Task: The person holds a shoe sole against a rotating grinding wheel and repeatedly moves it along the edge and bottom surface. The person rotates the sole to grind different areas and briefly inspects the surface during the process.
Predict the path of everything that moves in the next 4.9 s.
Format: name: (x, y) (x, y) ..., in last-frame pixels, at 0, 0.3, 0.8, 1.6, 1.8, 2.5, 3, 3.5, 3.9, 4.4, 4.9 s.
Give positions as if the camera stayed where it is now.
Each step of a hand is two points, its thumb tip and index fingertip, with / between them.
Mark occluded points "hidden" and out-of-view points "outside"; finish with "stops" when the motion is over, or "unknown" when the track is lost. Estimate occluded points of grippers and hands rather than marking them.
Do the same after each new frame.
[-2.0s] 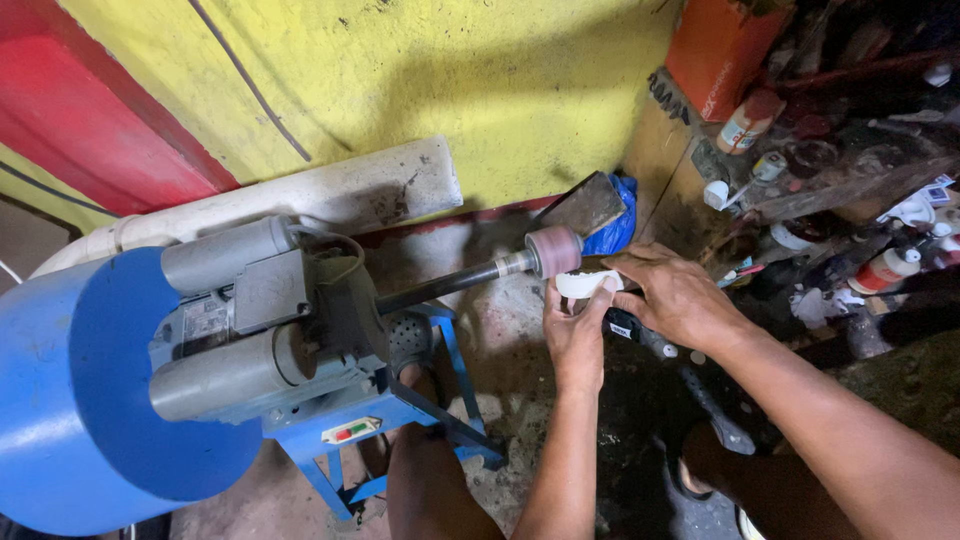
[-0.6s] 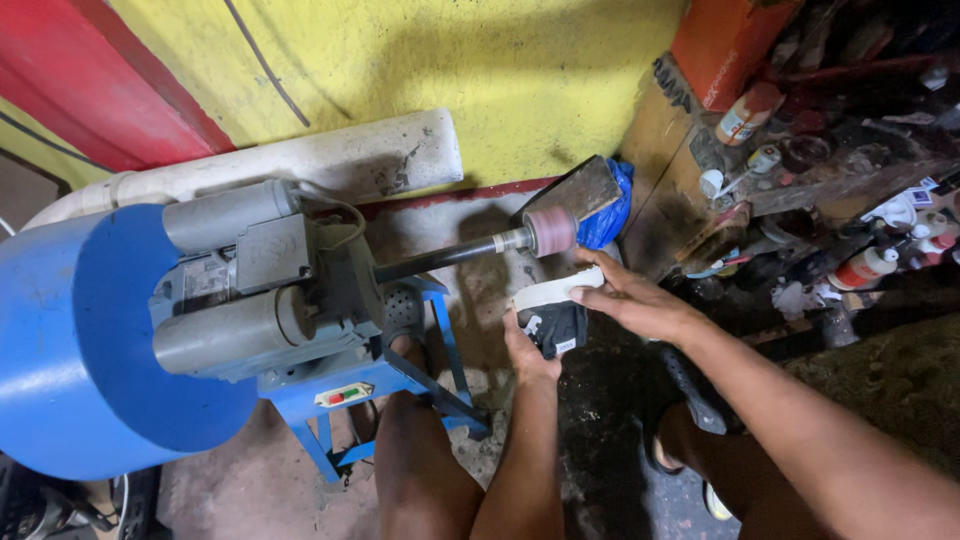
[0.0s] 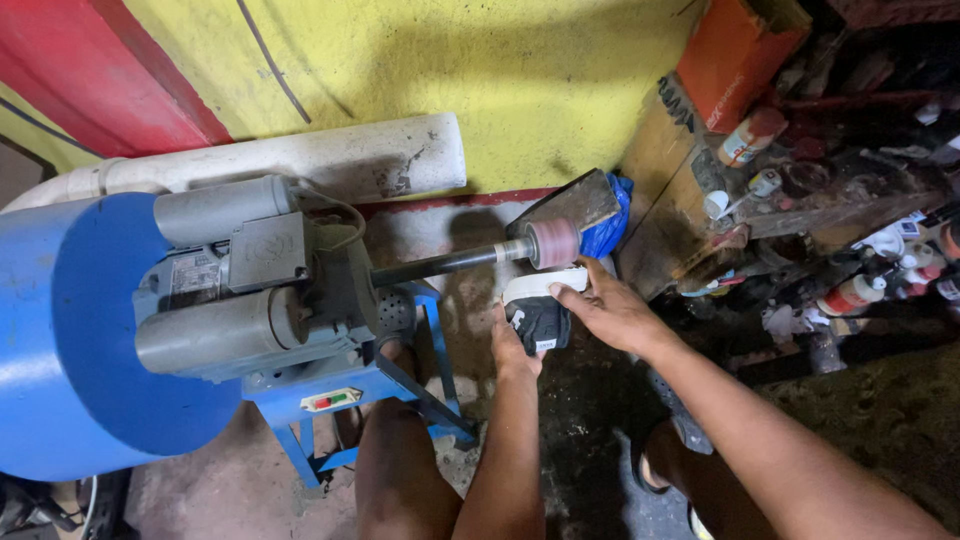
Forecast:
left hand: (493, 302)/(519, 296) (493, 300)/(518, 294) (499, 296)/(521, 283) (500, 300)/(525, 293) (502, 302)/(527, 297) (500, 294)/(523, 291) (500, 290)/(524, 289) (504, 284)/(522, 282) (478, 297)/(498, 280) (469, 296)/(489, 281) (465, 294)/(490, 290)
right hand: (553, 291)/(587, 255) (546, 283)/(586, 251) (557, 275)/(590, 244) (550, 284)/(585, 253) (541, 281)/(569, 250) (550, 274)/(590, 247) (565, 277)/(587, 251) (581, 280)/(600, 247) (588, 338)/(564, 271) (605, 330)/(578, 277) (552, 289)/(565, 267)

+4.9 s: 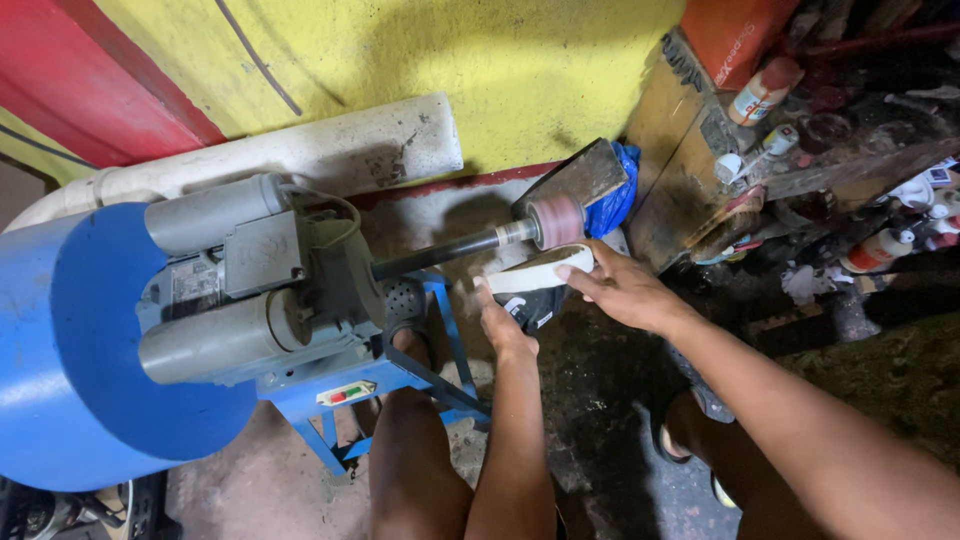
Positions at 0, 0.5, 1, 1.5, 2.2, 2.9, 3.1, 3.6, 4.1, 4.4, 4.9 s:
black sneaker with white sole: (535, 285) (534, 281) (538, 279) (545, 277) (552, 271) (549, 271) (553, 270) (557, 271) (548, 272) (557, 271) (564, 272)
left hand: (473, 282)/(500, 275) (478, 278)/(503, 279) (481, 273)/(502, 274) (487, 268)/(495, 297) (482, 281)/(490, 283) (478, 275)/(498, 266) (481, 273)/(500, 264) (486, 274)/(496, 267) (484, 282)/(498, 275) (490, 275)/(504, 268) (492, 276)/(506, 269)
right hand: (563, 274)/(577, 250) (556, 258)/(584, 241) (563, 255)/(602, 231) (580, 254)/(597, 251) (593, 269)/(604, 234) (589, 264)/(600, 241) (594, 260)/(603, 237) (593, 266)/(606, 237) (567, 262)/(601, 239) (585, 262)/(609, 242) (599, 261)/(616, 236)

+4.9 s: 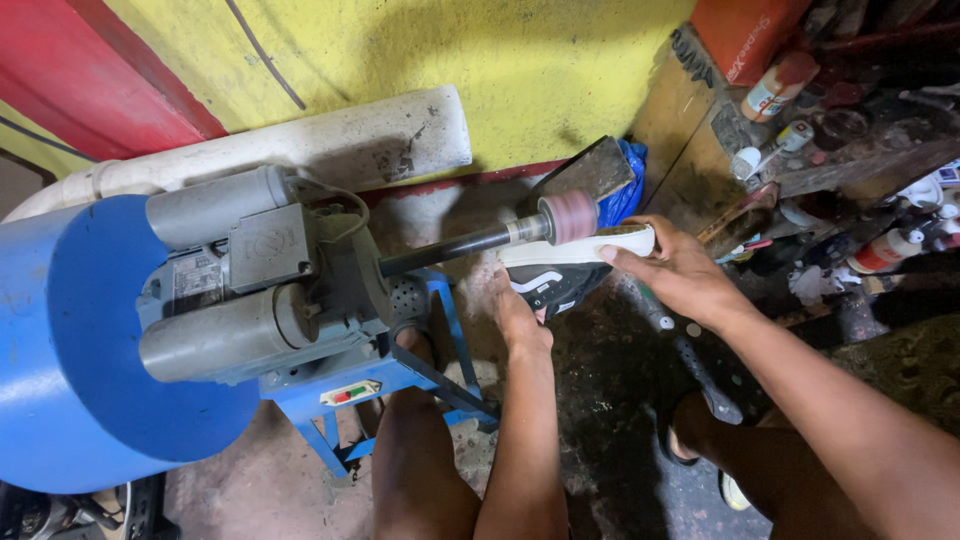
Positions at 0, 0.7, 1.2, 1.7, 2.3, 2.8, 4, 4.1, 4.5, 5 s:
black sneaker with white sole: (570, 266) (565, 261) (571, 268) (551, 268) (561, 264) (569, 263) (571, 260) (570, 261) (564, 259) (575, 259)
left hand: (497, 269)/(510, 263) (492, 264)/(499, 266) (491, 270)/(496, 265) (475, 268)/(498, 268) (484, 263)/(505, 264) (486, 262)/(504, 261) stops
right hand: (607, 254)/(623, 230) (624, 251)/(619, 239) (629, 259)/(630, 249) (582, 258)/(612, 219) (597, 252)/(623, 216) (612, 250)/(627, 218) (613, 256)/(633, 213) (609, 259)/(631, 211) (602, 253)/(622, 219) (618, 254)/(632, 219)

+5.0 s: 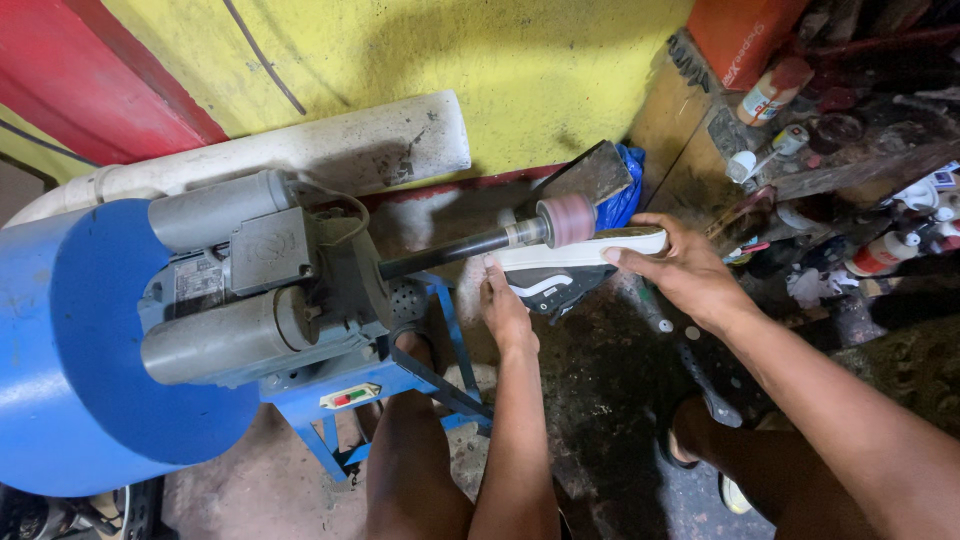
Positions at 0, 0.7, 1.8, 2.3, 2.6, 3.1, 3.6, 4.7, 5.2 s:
black sneaker with white sole: (570, 264) (569, 266) (591, 262) (567, 267) (540, 275) (536, 273) (550, 269) (575, 265) (557, 269)
left hand: (487, 262)/(507, 266) (483, 268)/(499, 266) (493, 263)/(507, 260) (480, 264)/(500, 262) (468, 277)/(484, 273) (467, 276)/(489, 275) (474, 266)/(495, 264) (491, 269)/(487, 254) (476, 269)/(480, 261)
right hand: (612, 258)/(626, 224) (606, 264)/(629, 229) (640, 259)/(650, 222) (602, 273)/(629, 225) (560, 272)/(595, 225) (552, 267)/(591, 225) (574, 265)/(600, 224) (616, 299)/(622, 219) (602, 285)/(607, 240)

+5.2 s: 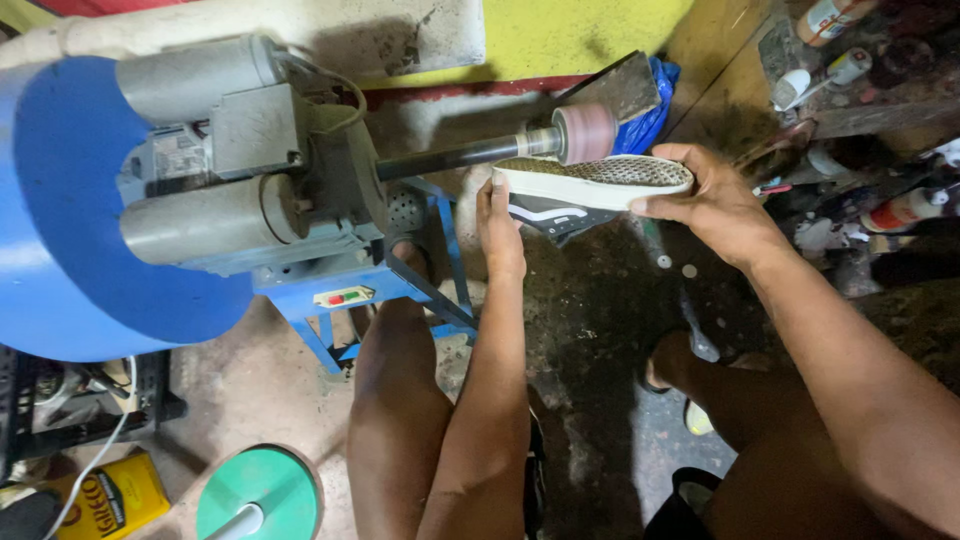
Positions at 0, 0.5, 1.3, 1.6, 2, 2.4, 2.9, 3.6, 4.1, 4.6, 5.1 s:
black sneaker with white sole: (588, 191) (569, 176) (572, 183) (547, 184) (545, 182) (560, 185) (578, 182) (602, 186) (590, 183) (608, 183) (631, 171)
left hand: (497, 183)/(501, 176) (484, 174)/(496, 173) (485, 184)/(489, 179) (463, 182)/(477, 180) (462, 185)/(476, 183) (472, 179)/(485, 184) (486, 178)/(492, 178) (507, 177)/(509, 169) (493, 176)/(495, 170) (508, 174)/(508, 164) (523, 164)/(529, 152)
right hand: (639, 211)/(653, 159) (626, 177)/(646, 132) (629, 190)/(643, 146) (595, 181)/(616, 142) (594, 180)/(610, 145) (610, 183)/(625, 145) (626, 187)/(642, 145) (648, 202)/(665, 146) (628, 197)/(650, 143) (649, 198)/(673, 138) (682, 189)/(713, 115)

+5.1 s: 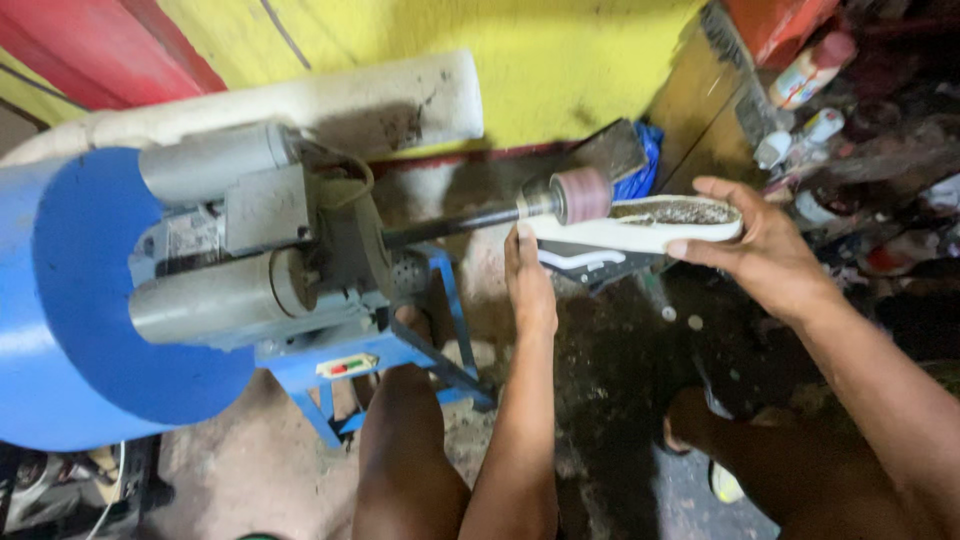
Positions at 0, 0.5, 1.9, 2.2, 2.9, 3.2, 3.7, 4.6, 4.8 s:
black sneaker with white sole: (624, 235) (602, 252) (598, 253) (591, 248) (615, 245) (616, 246) (598, 249) (615, 244) (624, 246)
left hand: (521, 231)/(526, 219) (504, 242)/(519, 233) (499, 248)/(505, 236) (493, 243)/(498, 232) (509, 241)/(508, 228) (511, 242)/(513, 227) (504, 239)/(499, 225) (517, 240)/(510, 226) (522, 240)/(519, 224)
right hand: (675, 252)/(696, 185) (641, 270)/(669, 203) (642, 275)/(665, 203) (631, 266)/(650, 197) (656, 267)/(676, 194) (660, 277)/(680, 196) (634, 268)/(653, 201) (653, 263)/(675, 196) (662, 265)/(683, 195)

